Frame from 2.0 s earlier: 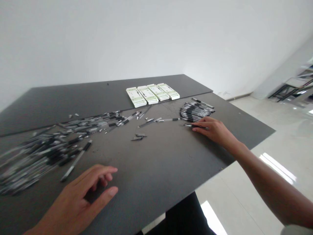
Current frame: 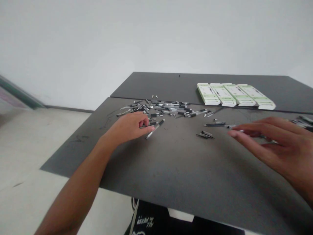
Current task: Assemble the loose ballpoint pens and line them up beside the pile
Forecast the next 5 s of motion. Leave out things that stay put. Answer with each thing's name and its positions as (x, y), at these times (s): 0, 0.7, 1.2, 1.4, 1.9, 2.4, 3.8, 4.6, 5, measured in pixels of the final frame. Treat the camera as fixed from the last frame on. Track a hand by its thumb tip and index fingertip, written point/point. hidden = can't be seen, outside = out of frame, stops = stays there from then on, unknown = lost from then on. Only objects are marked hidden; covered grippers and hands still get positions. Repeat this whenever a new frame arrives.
clear pen barrel with black grip: (156, 129) (158, 128) (174, 135) (178, 136) (181, 139) (184, 137) (181, 149) (183, 148) (189, 150)
black ink refill: hidden hidden hidden hidden (161, 113) (172, 104) (233, 138) (210, 140) hidden
left hand: (154, 127)/(146, 127) (154, 132)/(150, 136) (163, 138)/(161, 143) (168, 138)/(164, 144) (171, 141)/(168, 148) (171, 139)/(171, 143) (174, 147)/(178, 150) (175, 148)/(179, 150) (177, 150)/(178, 152)
right hand: (254, 158)/(251, 148) (213, 129)/(213, 129) (177, 117)/(173, 117) (164, 112)/(161, 114) (161, 114)/(161, 115) (176, 112)/(178, 111) (278, 122)/(252, 138) (218, 147)/(216, 130) (225, 131)/(218, 124)

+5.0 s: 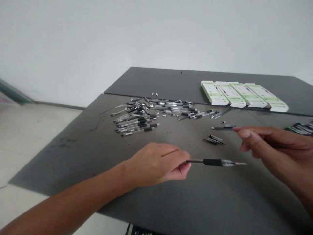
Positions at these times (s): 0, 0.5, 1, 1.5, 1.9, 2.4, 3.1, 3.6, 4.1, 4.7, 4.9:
clear pen barrel with black grip: (198, 161) (202, 162) (199, 155) (190, 151) (192, 164) (191, 168) (191, 165) (194, 167) (194, 171) (197, 179) (194, 177)
silver cone pen tip: hidden hidden (165, 117) (180, 115) (229, 139) (223, 145) (211, 149) (213, 149) (205, 150) (210, 157) (204, 150)
left hand: (185, 161)/(186, 163) (185, 161)/(181, 166) (182, 156)/(182, 160) (177, 152)/(180, 158) (182, 164)/(184, 171) (184, 169)/(187, 174) (181, 167)/(185, 171) (183, 174)/(187, 178) (188, 181)/(190, 187) (190, 190)/(192, 197) (188, 192)/(195, 198)
right hand: (243, 139)/(235, 130) (170, 117)/(169, 118) (166, 116)/(166, 117) (181, 116)/(182, 119) (228, 130)/(221, 139) (227, 139)/(214, 143) (213, 142)/(210, 145) (219, 142)/(205, 141) (208, 153)/(206, 148) (214, 160)/(198, 152) (217, 152)/(193, 153)

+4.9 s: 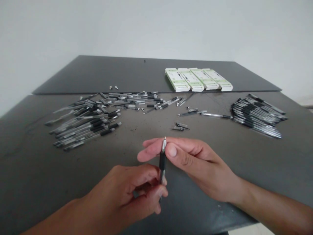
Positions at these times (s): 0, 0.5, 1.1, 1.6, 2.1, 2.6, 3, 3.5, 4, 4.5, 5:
clear pen barrel with black grip: (162, 174) (163, 178) (164, 172) (163, 168) (160, 166) (160, 168) (158, 168) (157, 169) (162, 173) (163, 174) (166, 174)
silver cone pen tip: (164, 144) (166, 150) (169, 142) (168, 144) (166, 143) (165, 146) (161, 147) (161, 144) (173, 152) (173, 148) (177, 148)
silver cone pen tip: (188, 108) (188, 108) (188, 108) (188, 108) (187, 106) (187, 105) (186, 105) (181, 141) (175, 134) (175, 137) (166, 143)
left hand: (156, 193)/(163, 198) (167, 193)/(165, 209) (165, 186)/(164, 200) (164, 183)/(163, 192) (161, 184)/(164, 180) (159, 183)/(161, 183) (160, 181)/(161, 182) (158, 184)/(159, 185) (160, 190)/(161, 193) (159, 190)/(161, 192) (162, 188)/(162, 195)
right hand: (166, 148)/(142, 155) (165, 151)/(145, 156) (164, 146)/(151, 155) (189, 114)/(186, 104) (188, 107)/(188, 107) (189, 106)/(188, 108) (190, 104)/(188, 106) (182, 141)/(173, 144) (177, 137)/(172, 134) (178, 138)/(173, 137) (178, 142)/(174, 141)

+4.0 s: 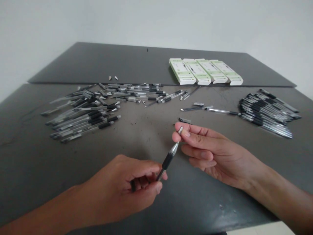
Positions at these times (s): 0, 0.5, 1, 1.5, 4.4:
clear pen barrel with black grip: (162, 170) (163, 170) (166, 171) (167, 169) (157, 158)
silver cone pen tip: (175, 149) (175, 145) (180, 145) (182, 144) (174, 131)
silver cone pen tip: (180, 131) (180, 133) (178, 137) (174, 142) (142, 108)
left hand: (159, 187)/(161, 190) (159, 187)/(160, 189) (161, 186)/(161, 192) (161, 185)/(155, 194) (151, 166)/(152, 167)
right hand: (180, 133)/(175, 129) (181, 134)/(176, 133) (181, 139)/(177, 138) (176, 143)/(171, 145) (155, 105)/(157, 106)

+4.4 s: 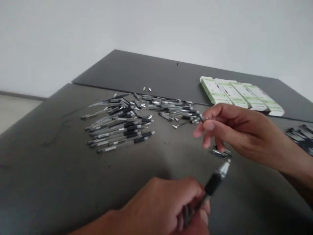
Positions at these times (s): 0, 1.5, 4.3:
clear pen barrel with black grip: (203, 199) (199, 198) outside
silver cone pen tip: (225, 168) (230, 190) hidden
left hand: (197, 208)/(198, 210) (200, 209)/(200, 209) (212, 234)/(201, 211)

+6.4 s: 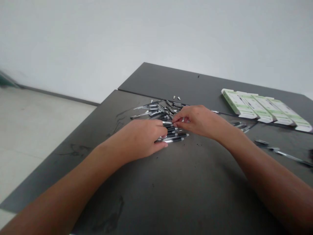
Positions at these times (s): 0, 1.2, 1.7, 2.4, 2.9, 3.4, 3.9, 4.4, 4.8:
clear pen barrel with black grip: hidden (165, 142) (165, 144) (173, 135) (177, 128) (207, 161) (239, 182) (238, 185) (246, 185)
black ink refill: hidden (171, 131) (170, 132) (187, 127) (228, 141) (239, 187) (262, 187) (292, 188) (296, 170)
left hand: (164, 142)/(161, 140) (163, 149)/(158, 150) (161, 148)/(155, 152) (166, 143)/(164, 144) (172, 137)/(171, 145) (226, 178)/(208, 163) (257, 199)/(226, 190) (274, 192)/(237, 199) (280, 201)/(240, 208)
right hand: (177, 122)/(173, 123) (181, 131)/(178, 132) (184, 131)/(183, 136) (209, 127)/(210, 125) (258, 160)/(253, 156) (271, 210)/(270, 227) (286, 197)/(277, 213) (299, 209)/(249, 156) (293, 168)/(269, 171)

